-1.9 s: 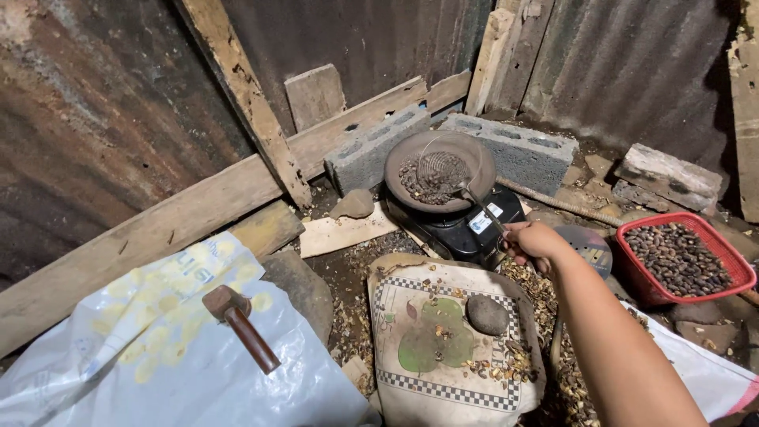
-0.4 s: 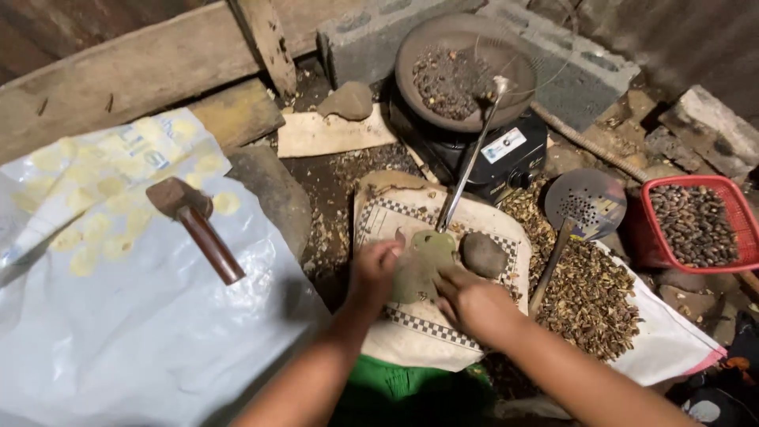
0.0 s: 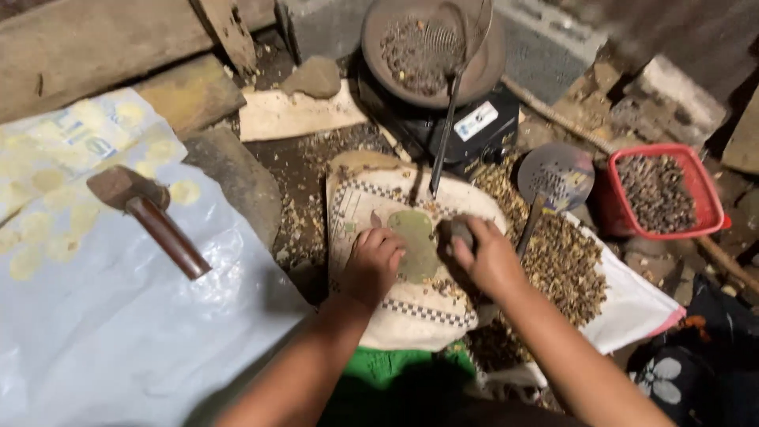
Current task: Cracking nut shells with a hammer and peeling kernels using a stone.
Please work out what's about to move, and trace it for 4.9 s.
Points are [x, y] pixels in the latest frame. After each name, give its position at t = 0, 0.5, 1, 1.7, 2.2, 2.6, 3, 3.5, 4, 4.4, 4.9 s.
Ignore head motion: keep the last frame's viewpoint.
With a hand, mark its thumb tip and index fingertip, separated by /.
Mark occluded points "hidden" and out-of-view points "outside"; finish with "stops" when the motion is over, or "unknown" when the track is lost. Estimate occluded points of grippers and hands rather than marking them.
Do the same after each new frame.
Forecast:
round grey stone: [460, 235] [425, 249] [426, 235] [417, 249] [412, 228] [418, 247] [412, 235] [413, 230] [391, 242] [392, 223] [384, 238]
left hand: [400, 258]/[403, 249] [391, 256]/[397, 240] [399, 251]/[396, 239] [394, 248]/[390, 235] [379, 253]/[377, 236] [391, 248]/[389, 238] [392, 251]/[389, 238] [372, 250]/[377, 235] [377, 253]/[373, 232] [370, 250]/[371, 234] [363, 259]/[364, 239]
right hand: [452, 239]/[456, 211] [415, 271]/[417, 242] [426, 255]/[433, 227] [411, 260]/[413, 234] [407, 232]/[423, 204] [411, 260]/[414, 232] [408, 253]/[415, 230] [407, 235]/[417, 216] [392, 249]/[394, 222] [388, 237]/[394, 220] [383, 250]/[380, 223]

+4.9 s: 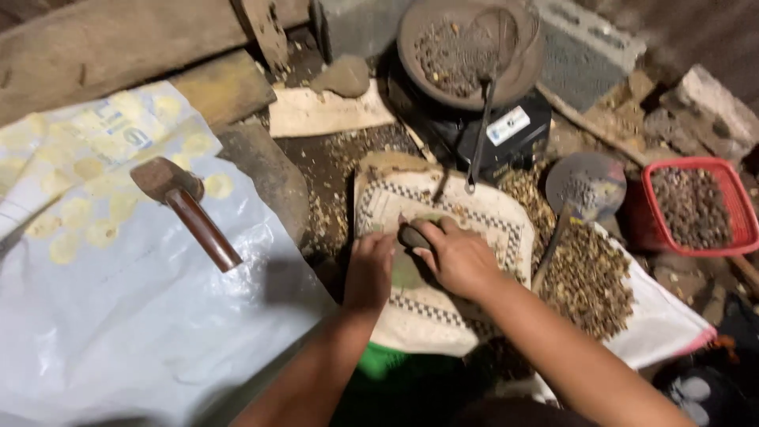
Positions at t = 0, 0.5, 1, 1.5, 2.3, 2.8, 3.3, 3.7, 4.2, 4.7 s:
round grey stone: [415, 236] [413, 225] [415, 224] [414, 223] [450, 218] [492, 236] stops
handful of pale yellow nut kernels: [432, 258] [432, 258] [432, 258] [432, 258] [432, 258] [432, 258] [432, 258] [422, 262] [422, 262] [405, 264]
left hand: [392, 256]/[394, 237] [391, 243]/[393, 232] [384, 248]/[389, 236] [390, 242]/[387, 214] [418, 278]/[382, 230] [447, 331]/[443, 298] [425, 369]/[419, 370] [410, 260]/[410, 244] [399, 255]/[406, 246] [396, 245]/[403, 250]
right hand: [415, 249]/[413, 222] [412, 236]/[419, 217] [413, 242]/[412, 212] [416, 246]/[420, 220] [442, 242]/[442, 224] [478, 282]/[471, 262] [451, 240]/[444, 227] [459, 289]/[459, 282] [435, 267]/[437, 264] [437, 251]/[436, 245]

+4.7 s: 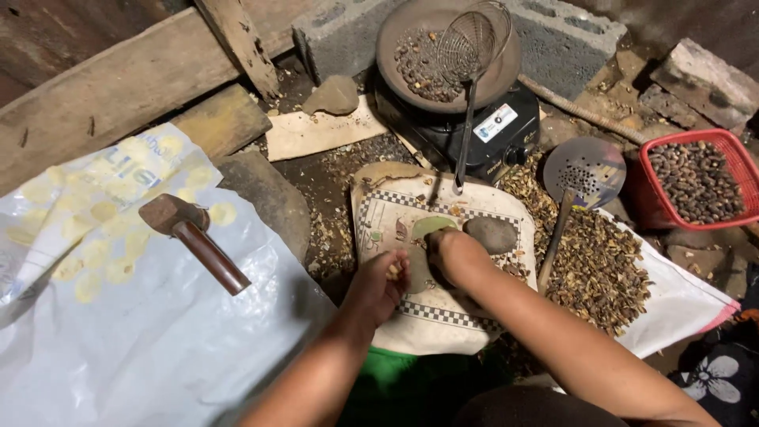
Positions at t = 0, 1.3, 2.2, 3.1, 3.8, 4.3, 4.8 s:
hammer with square head and brown handle: [192, 238] [188, 210] [154, 239] [157, 252] [167, 248] [150, 253] [63, 226]
handful of pale yellow nut kernels: [394, 270] hidden hidden hidden hidden [99, 311] hidden
left hand: [394, 253]/[402, 257] [126, 298]/[122, 285] [112, 294]/[110, 282] [128, 306]/[127, 300] [105, 346]/[70, 317] [101, 315]/[96, 312] [109, 281]/[102, 281]
right hand: [435, 255]/[434, 248] [173, 221]/[195, 208] [154, 254]/[177, 238] [155, 259]/[174, 245] [167, 261]/[186, 237] [149, 263]/[171, 244] [61, 257]/[100, 250]

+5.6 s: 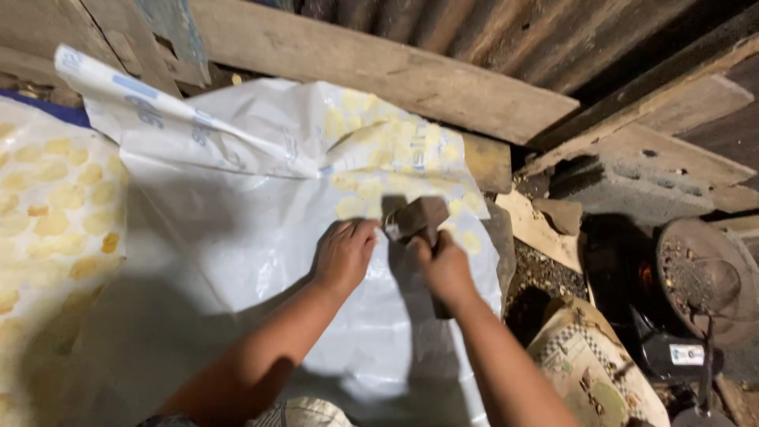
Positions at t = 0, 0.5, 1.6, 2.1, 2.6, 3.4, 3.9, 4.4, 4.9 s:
hammer with square head and brown handle: [426, 237] [417, 246] [418, 231] [465, 228] [405, 235] [380, 257] [392, 254] [381, 234] [353, 241]
handful of pale yellow nut kernels: hidden hidden [347, 243] [336, 259] [324, 277] hidden hidden [315, 241] hidden
left hand: [374, 242]/[376, 226] [360, 240]/[362, 226] [342, 249]/[350, 234] [367, 242]/[366, 223] [337, 279]/[336, 256] [329, 241]/[329, 235] [313, 257]/[310, 237] [312, 245]/[312, 239] [306, 251]/[304, 235]
right hand: [414, 246]/[431, 244] [406, 256]/[427, 254] [406, 233]/[425, 229] [444, 233]/[457, 220] [389, 237]/[411, 231] [373, 264]/[393, 258] [381, 260]/[405, 252] [375, 244]/[396, 235] [344, 251]/[367, 241]

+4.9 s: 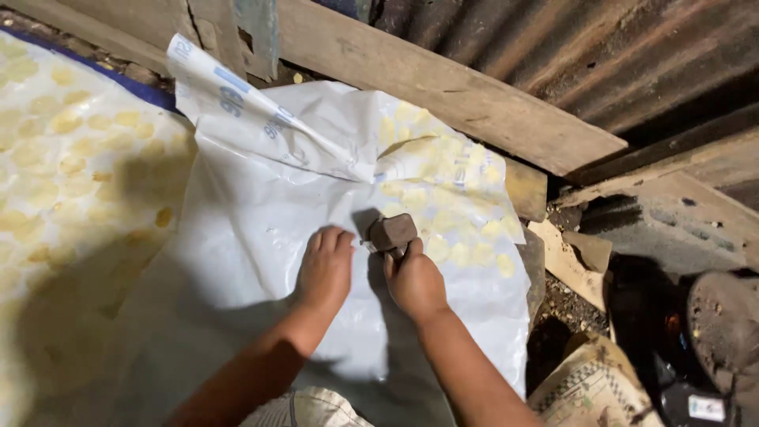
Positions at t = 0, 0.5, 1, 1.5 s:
hammer with square head and brown handle: [397, 248] [469, 211] [408, 228] [411, 219]
left hand: [354, 251]/[353, 236] [367, 241]/[369, 218] [337, 249]/[344, 230] [336, 252]/[345, 231]
right hand: [388, 256]/[409, 250] [436, 222]/[448, 218] [398, 238]/[421, 230] [399, 228]/[423, 222]

